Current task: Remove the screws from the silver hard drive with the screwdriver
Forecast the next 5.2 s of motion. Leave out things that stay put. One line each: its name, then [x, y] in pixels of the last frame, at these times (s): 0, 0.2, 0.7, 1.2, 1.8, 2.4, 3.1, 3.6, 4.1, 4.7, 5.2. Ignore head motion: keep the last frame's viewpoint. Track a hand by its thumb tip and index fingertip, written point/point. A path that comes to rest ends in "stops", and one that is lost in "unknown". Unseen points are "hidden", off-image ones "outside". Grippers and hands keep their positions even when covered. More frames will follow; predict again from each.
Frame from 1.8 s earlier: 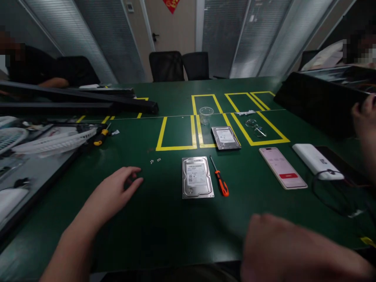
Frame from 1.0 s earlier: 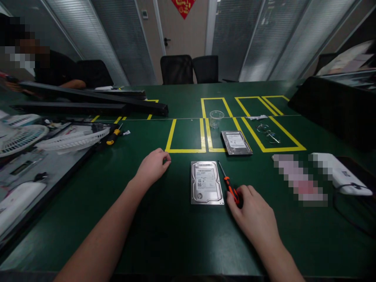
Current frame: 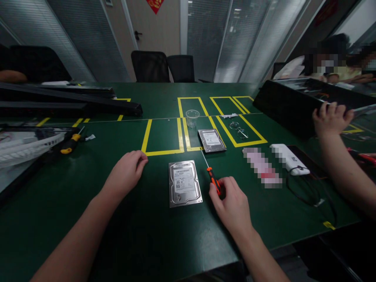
orange and black screwdriver: [211, 174] [207, 161] [193, 143] [190, 146] [191, 146] [191, 146] [191, 146] [191, 147] [194, 141] [181, 142] [177, 144]
left hand: [146, 162]/[147, 163] [155, 161]/[155, 162] [168, 163]/[169, 163] [168, 163]/[171, 162] [167, 163]/[172, 162] [167, 163]/[172, 162] [170, 162]/[171, 162] [170, 162]/[171, 161] [168, 160]/[169, 160] [165, 165]/[169, 162] [167, 165]/[171, 164]
right hand: [213, 185]/[217, 189] [209, 175]/[213, 177] [194, 153]/[198, 155] [191, 156]/[195, 157] [192, 156]/[196, 157] [191, 156]/[196, 157] [192, 155]/[196, 157] [192, 156]/[196, 157] [195, 152]/[200, 153] [183, 126]/[185, 128] unknown

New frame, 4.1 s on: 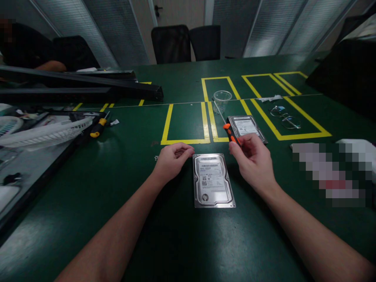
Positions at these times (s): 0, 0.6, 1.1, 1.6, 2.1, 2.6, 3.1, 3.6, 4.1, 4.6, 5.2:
orange and black screwdriver: [229, 129] [215, 130] [209, 133] [204, 136] [203, 135] [202, 135] [202, 136] [202, 136] [198, 135] [194, 135] [193, 137]
right hand: [231, 144]/[236, 146] [227, 105]/[226, 109] unknown

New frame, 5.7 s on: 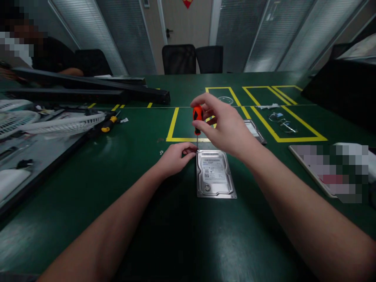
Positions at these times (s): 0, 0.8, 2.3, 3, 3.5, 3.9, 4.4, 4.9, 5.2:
orange and black screwdriver: [197, 128] [201, 134] stops
right hand: [196, 123]/[191, 109] [198, 125]/[193, 117] [201, 122]/[192, 114] [200, 122]/[193, 116] stops

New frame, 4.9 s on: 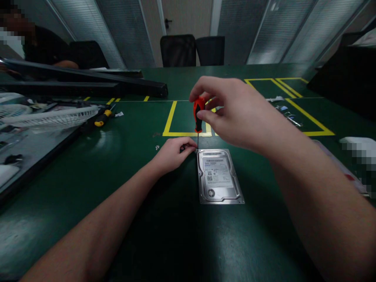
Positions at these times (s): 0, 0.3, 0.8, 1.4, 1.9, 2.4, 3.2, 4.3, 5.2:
orange and black screwdriver: [199, 126] [198, 127] [200, 125] [199, 126] [199, 126] [199, 127] [197, 125] [215, 120] [225, 97]
right hand: [199, 113]/[189, 107] [196, 114]/[189, 107] [197, 111]/[193, 101] [196, 114]/[191, 102] [197, 114]/[191, 103] [193, 116]/[188, 105] [188, 102]/[187, 102] [203, 125]/[207, 127] [198, 86]/[209, 107]

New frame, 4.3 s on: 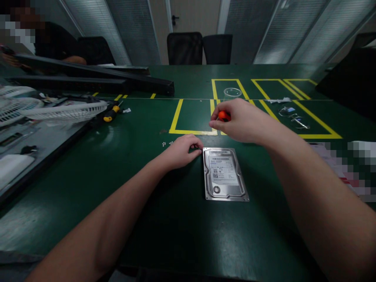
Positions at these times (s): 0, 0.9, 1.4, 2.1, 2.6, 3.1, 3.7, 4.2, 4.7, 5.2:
orange and black screwdriver: [223, 119] [235, 97] [236, 97] [234, 110] [235, 111] [232, 110] [218, 123] [217, 123] [217, 124] [214, 122]
right hand: [210, 124]/[213, 126] [210, 86]/[218, 107] [210, 84]/[220, 105] [213, 74]/[218, 103] [211, 72]/[216, 102] [233, 43]/[225, 96] [235, 71]/[223, 108] [232, 71]/[222, 109] [232, 71]/[220, 109] [237, 72]/[213, 106]

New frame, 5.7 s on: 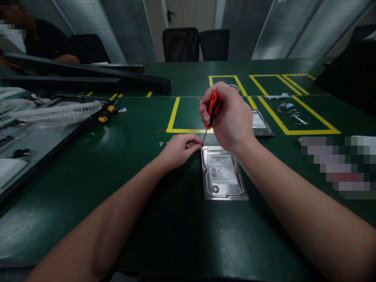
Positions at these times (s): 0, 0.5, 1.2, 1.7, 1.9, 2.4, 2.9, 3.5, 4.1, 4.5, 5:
orange and black screwdriver: [210, 120] [210, 120] [209, 120] [206, 120] [208, 121] [208, 121] [208, 121] [207, 125] [216, 112] [222, 106] [228, 103]
left hand: [201, 147]/[203, 147] [201, 147]/[203, 148] [201, 147]/[203, 147] [201, 147]/[202, 147] [201, 147]/[203, 147] [201, 147]/[202, 148] [201, 147]/[203, 148] [196, 148]/[199, 149] [197, 158]/[198, 155] [181, 143]/[180, 146] [164, 139]/[164, 140]
right hand: [215, 78]/[208, 103] [215, 74]/[207, 102] [214, 81]/[205, 99] [205, 79]/[211, 99] [209, 81]/[206, 95] [210, 82]/[206, 93] [214, 70]/[205, 96] [197, 92]/[205, 105] [217, 79]/[222, 87] [224, 65]/[230, 78] [232, 66]/[238, 72]

